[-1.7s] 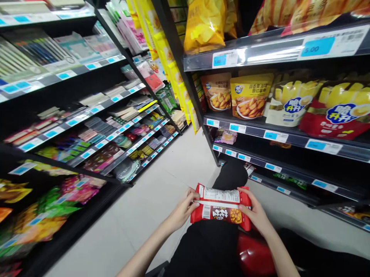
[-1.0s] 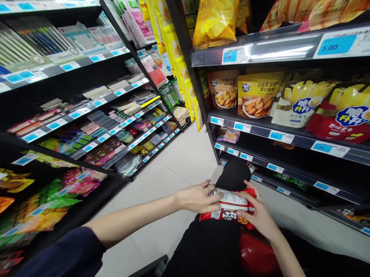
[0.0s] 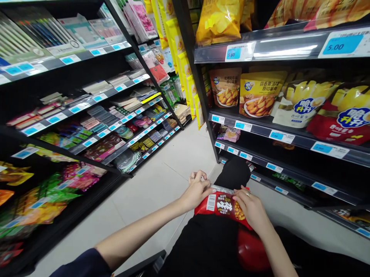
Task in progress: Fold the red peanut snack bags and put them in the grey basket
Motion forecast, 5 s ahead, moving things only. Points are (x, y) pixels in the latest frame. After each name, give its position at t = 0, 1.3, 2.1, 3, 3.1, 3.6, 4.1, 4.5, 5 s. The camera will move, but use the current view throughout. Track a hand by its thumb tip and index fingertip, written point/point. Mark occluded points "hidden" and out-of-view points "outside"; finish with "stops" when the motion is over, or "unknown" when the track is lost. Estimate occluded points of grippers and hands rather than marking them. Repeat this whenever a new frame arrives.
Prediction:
red peanut snack bag: (223, 204) (224, 214) (224, 216) (217, 214) (217, 214) (219, 214) (230, 200) (267, 178) (279, 188)
left hand: (214, 188)/(207, 192) (223, 206)/(230, 199) (222, 207)/(227, 198) (196, 200)/(197, 203) (196, 199)/(198, 203) (198, 201)/(195, 197) (204, 198)/(207, 188) (237, 170)/(229, 178) (255, 175)/(252, 177)
right hand: (236, 197)/(231, 199) (241, 219)/(244, 199) (241, 210)/(243, 217) (248, 209)/(249, 211) (248, 209)/(250, 212) (252, 211)/(252, 212) (265, 218)/(260, 205) (300, 186)/(301, 196) (307, 197)/(302, 194)

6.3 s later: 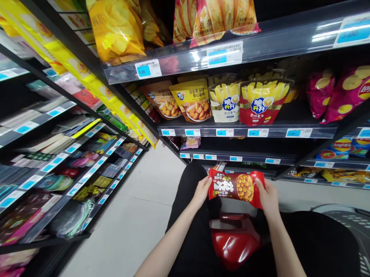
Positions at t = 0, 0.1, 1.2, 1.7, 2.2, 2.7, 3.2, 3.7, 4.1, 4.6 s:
red peanut snack bag: (236, 186) (235, 186) (232, 190) (239, 193) (242, 206) (247, 195) (246, 193) (236, 189) stops
left hand: (212, 177)/(216, 177) (212, 178)/(216, 177) (233, 212)/(227, 180) (234, 218)/(232, 184) (234, 228)/(239, 197) (230, 207)/(228, 201) (226, 195)/(226, 192) (210, 177)/(214, 180) (211, 178)/(212, 187) (208, 178)/(212, 186)
right hand: (256, 178)/(252, 179) (256, 178)/(252, 179) (231, 186)/(237, 178) (244, 180)/(249, 178) (251, 189)/(252, 191) (268, 180)/(267, 183) (268, 180)/(268, 185) (256, 182)/(256, 185) (255, 184)/(255, 189) unknown

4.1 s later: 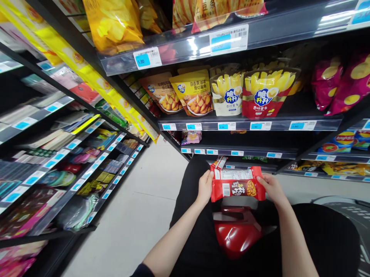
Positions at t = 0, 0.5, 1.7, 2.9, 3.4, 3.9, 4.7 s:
red peanut snack bag: (238, 184) (237, 185) (241, 178) (329, 230) (325, 230) (332, 229) hidden
red peanut snack bag: (219, 162) (219, 162) (219, 162) (219, 162) (219, 159) (226, 167) (239, 175)
left hand: (213, 172)/(214, 180) (210, 171)/(214, 179) (219, 181)/(219, 176) unknown

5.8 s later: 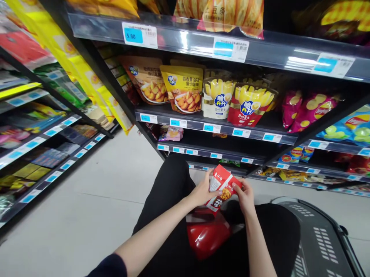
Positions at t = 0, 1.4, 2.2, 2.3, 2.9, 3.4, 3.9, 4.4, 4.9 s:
red peanut snack bag: (223, 189) (215, 196) (212, 201) (213, 202) (215, 198) (222, 190) (240, 188) (230, 183) (226, 181)
left hand: (221, 193)/(216, 170) (218, 190)/(218, 190) (217, 189)/(217, 189) (218, 191)/(217, 190) (218, 186)/(216, 187) (222, 194)/(222, 183) (221, 191)/(214, 170) (213, 180)/(215, 178) (211, 179)/(212, 168)
right hand: (232, 184)/(234, 185) (220, 189)/(220, 193) (223, 188)/(219, 191) (222, 189)/(219, 191) (223, 188)/(220, 191) (233, 184)/(231, 189) (263, 183)/(260, 185) (254, 183)/(249, 188) (249, 184)/(248, 185)

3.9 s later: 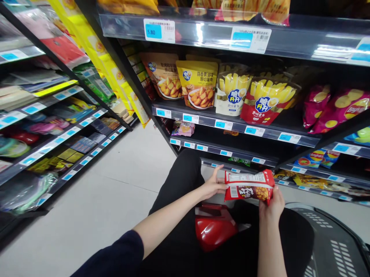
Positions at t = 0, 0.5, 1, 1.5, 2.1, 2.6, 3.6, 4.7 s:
red peanut snack bag: (249, 186) (239, 181) (235, 178) (223, 184) (219, 190) (218, 189) (219, 180) (180, 202)
left hand: (229, 187)/(222, 166) (222, 176)/(224, 174) (220, 174)/(221, 164) (223, 178)/(221, 175) (220, 178)/(224, 180) (221, 177)/(222, 183) (213, 169)/(209, 173) (168, 192)/(172, 193)
right hand: (275, 185)/(271, 186) (265, 184)/(259, 188) (259, 184)/(258, 185) (226, 181)/(225, 176) (226, 182)/(225, 185) (226, 181)/(224, 185) (229, 186)/(228, 176) (200, 202)/(194, 198)

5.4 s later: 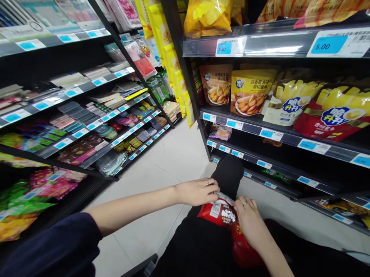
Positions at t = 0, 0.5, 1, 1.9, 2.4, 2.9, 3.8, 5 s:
red peanut snack bag: (221, 211) (216, 218) (216, 216) (213, 220) (211, 219) (213, 219) (212, 218) (205, 219)
left hand: (214, 201)/(215, 202) (212, 202)/(209, 207) (203, 203)/(201, 203) (201, 191)/(202, 191) (199, 198)/(199, 190) (192, 186)/(193, 188) (199, 200)/(203, 202) (188, 202)/(195, 200)
right hand: (239, 206)/(234, 210) (235, 212)/(232, 218) (232, 210)/(231, 218) (226, 214)/(225, 221) (228, 219)/(228, 225) (233, 227)/(229, 227) (238, 226)/(229, 219) (232, 221)/(236, 228)

